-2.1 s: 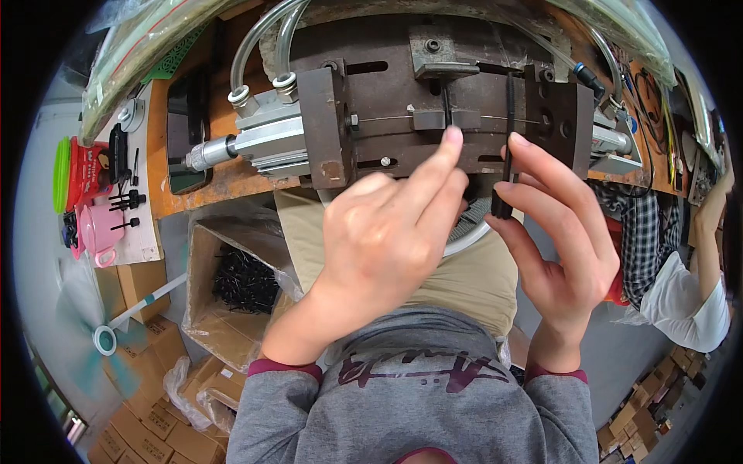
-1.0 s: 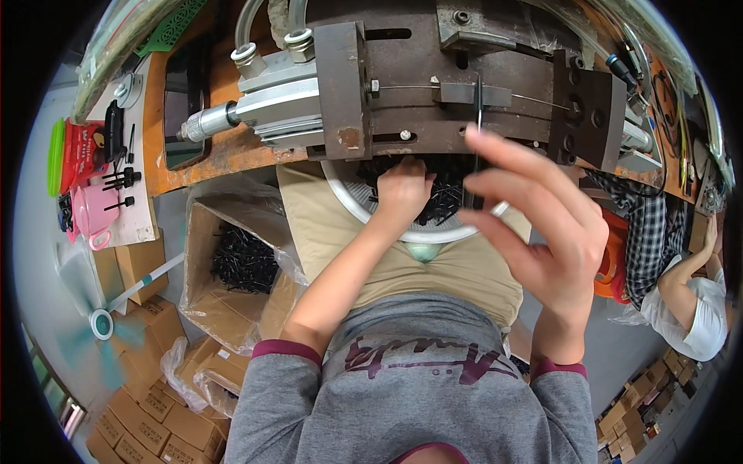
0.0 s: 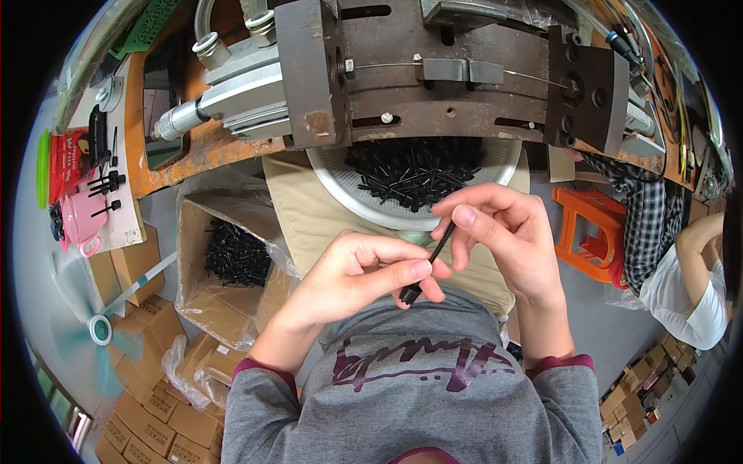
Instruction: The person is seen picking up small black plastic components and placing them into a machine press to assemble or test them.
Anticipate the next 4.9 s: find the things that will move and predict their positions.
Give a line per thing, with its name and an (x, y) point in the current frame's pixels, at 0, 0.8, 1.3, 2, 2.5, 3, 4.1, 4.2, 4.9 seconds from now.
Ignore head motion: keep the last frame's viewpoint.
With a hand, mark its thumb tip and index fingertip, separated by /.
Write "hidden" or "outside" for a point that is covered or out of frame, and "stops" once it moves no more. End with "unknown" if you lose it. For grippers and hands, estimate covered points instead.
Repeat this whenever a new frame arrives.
black plastic applicator wand: (428, 262) (453, 243) (458, 341) hidden hidden hidden hidden hidden hidden
black plastic applicator wand: (108, 209) (108, 209) (108, 209) (108, 209) (108, 209) (105, 222) (459, 227) (457, 227) (452, 238)
left hand: (425, 267)/(444, 268) (434, 272)/(448, 255) (480, 344)/(478, 339) unknown
right hand: (459, 210)/(438, 204) (472, 210)/(453, 199) unknown

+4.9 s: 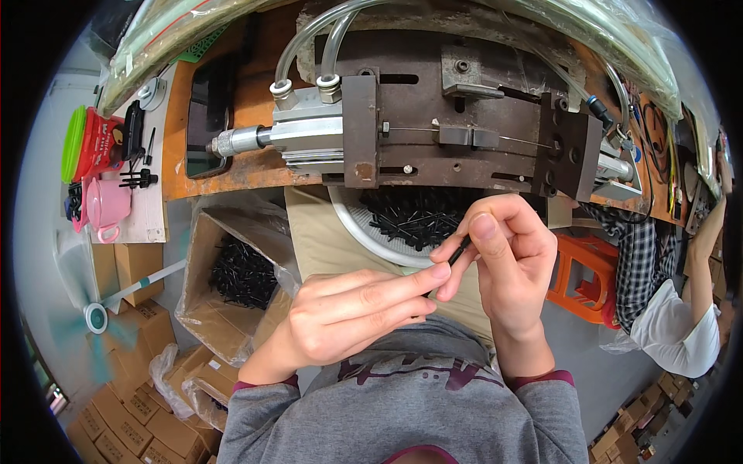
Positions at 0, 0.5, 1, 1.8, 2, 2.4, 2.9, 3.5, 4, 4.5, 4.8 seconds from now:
black plastic applicator wand: (450, 262) (447, 269) (451, 252) (470, 132) (468, 133) (470, 129) hidden hidden hidden hidden hidden
left hand: (418, 322)/(424, 297) (421, 326)/(424, 300) (422, 313)/(427, 287) (457, 211)/(465, 187) (458, 210)/(465, 188) (459, 217)/(464, 198) (448, 303)/(469, 260) (425, 288)/(443, 271) (450, 307)/(474, 295) (439, 303)/(461, 291) (441, 308)/(467, 295)
right hand: (478, 221)/(461, 221) (480, 224)/(460, 227) (462, 236)/(451, 237) (503, 237)/(496, 227) (538, 233)/(532, 214) outside unknown

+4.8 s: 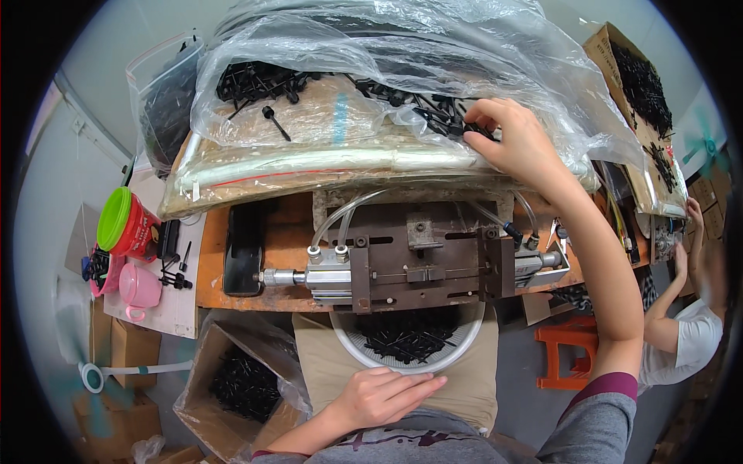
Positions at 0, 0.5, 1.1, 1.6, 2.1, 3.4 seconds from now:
black plastic applicator wand: hidden hidden (492, 132) (523, 138) (448, 307) (426, 271)
black plastic applicator wand: hidden hidden hidden hidden (445, 291) (476, 318)
left hand: (424, 392)/(440, 378) (425, 394)/(440, 381) (434, 394)/(453, 381) (436, 355)/(449, 320) (436, 326)/(440, 293) (428, 328)/(431, 306)
right hand: (469, 136)/(472, 117) (493, 140)/(487, 124) (501, 138)/(486, 124) (551, 144)/(536, 126) (484, 311)/(472, 278) (467, 317)/(468, 320)

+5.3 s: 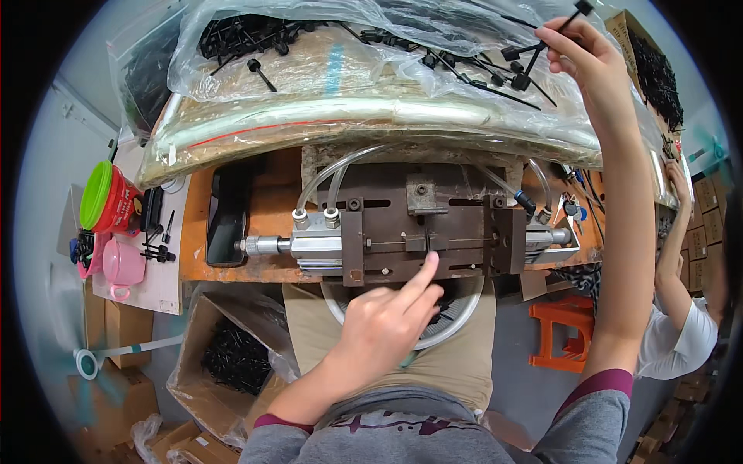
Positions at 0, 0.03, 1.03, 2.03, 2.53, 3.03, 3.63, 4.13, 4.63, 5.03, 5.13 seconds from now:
black plastic applicator wand: (526, 50) (527, 50) (419, 254) hidden hidden hidden hidden hidden hidden hidden hidden
black plastic applicator wand: (532, 64) (533, 64) (499, 278) (425, 255) (427, 249) (425, 243) hidden hidden hidden hidden hidden
black plastic applicator wand: hidden hidden (532, 252) (512, 276) (556, 269) (538, 283) (439, 275) (426, 245) (426, 249) hidden hidden
black plastic applicator wand: (564, 26) (570, 28) (522, 250) (498, 275) (559, 273) (542, 296) (529, 285) (516, 275) (460, 279) (426, 247) (424, 245)
left hand: (430, 315)/(432, 297) (432, 322)/(434, 304) (420, 312)/(428, 289) (449, 336)/(462, 305) (427, 307)/(430, 289) (422, 299)/(427, 280) (429, 332)/(440, 306) (419, 300)/(427, 281) (419, 305)/(428, 287) (431, 371)/(427, 344) (434, 375)/(428, 344)
right hand: (544, 35)/(540, 31) (551, 34)/(546, 30) (522, 251)/(522, 243) (490, 281)/(496, 268) (544, 261)/(544, 235) (520, 281)/(528, 267) (481, 286)/(491, 263) (472, 316)/(511, 271) (457, 320)/(461, 305) (436, 300)/(436, 286) (434, 296)/(435, 282)

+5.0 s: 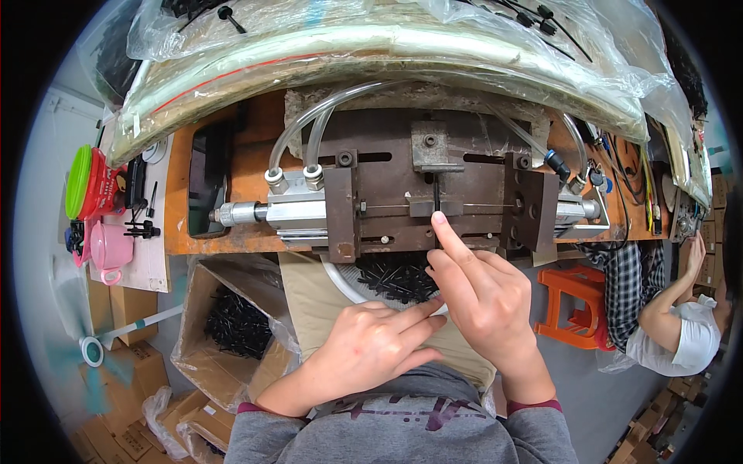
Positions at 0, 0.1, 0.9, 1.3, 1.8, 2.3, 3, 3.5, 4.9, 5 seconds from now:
black plastic applicator wand: hidden hidden hidden (521, 13) (594, 14) (466, 284) (428, 274) (438, 276) (434, 318) (436, 314)
black plastic applicator wand: hidden hidden hidden hidden (604, 18) (494, 277) (529, 266) (544, 260) (435, 222) (435, 221)
black plastic applicator wand: hidden hidden hidden hidden (610, 21) (508, 269) (536, 261) (550, 261) (530, 283) (531, 283)
black plastic applicator wand: hidden hidden hidden hidden (608, 21) (509, 270) (536, 261) (550, 261) (527, 279) (527, 279)
left hand: (437, 355)/(434, 324) (439, 361)/(435, 325) (443, 377)/(467, 333) (436, 377)/(457, 328) (439, 377)/(464, 329) (418, 314)/(404, 241) (420, 340)/(420, 312) (433, 336)/(431, 308) (429, 289)/(434, 266) (428, 285)/(431, 264)
right hand: (446, 275)/(447, 259) (444, 270)/(446, 254) (546, 30)/outside (536, 28)/(527, 4) (600, 23)/outside (477, 284)/(471, 256) (515, 263)/(510, 234) (537, 263)/(533, 245) (517, 287)/(530, 265) (519, 288)/(533, 266)

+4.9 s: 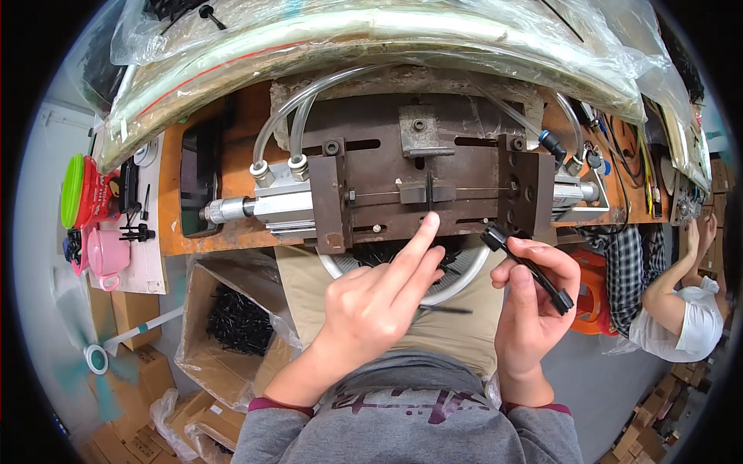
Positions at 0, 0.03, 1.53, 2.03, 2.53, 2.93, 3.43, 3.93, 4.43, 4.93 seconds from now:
black plastic applicator wand: (432, 307) (434, 303) (409, 364) (443, 284) (446, 271) (420, 319) (402, 291) (416, 304) (435, 303) (450, 312)
black plastic applicator wand: (529, 269) (530, 269) (479, 302) (431, 204) (430, 194) (430, 265) hidden hidden hidden hidden
black plastic applicator wand: (526, 264) (527, 265) (485, 281) (563, 257) (539, 250) (456, 219) (430, 193) (433, 228) hidden hidden
left hand: (426, 277)/(430, 254) (425, 273)/(427, 251) (443, 354)/(458, 330) (417, 273)/(426, 250) (418, 265)/(424, 242) (421, 317)/(420, 292) (377, 298)/(403, 303) (399, 311)/(418, 309) (422, 362)/(422, 337) (416, 377)/(426, 357)
right hand: (516, 273)/(529, 250) (518, 274)/(532, 251) (493, 276)/(467, 287) (634, 261)/(549, 235) (501, 314)/(533, 274) (459, 270)/(463, 253) (439, 258)/(438, 244) (439, 266)/(422, 253) (470, 244)/(448, 246) (494, 254)/(456, 262)

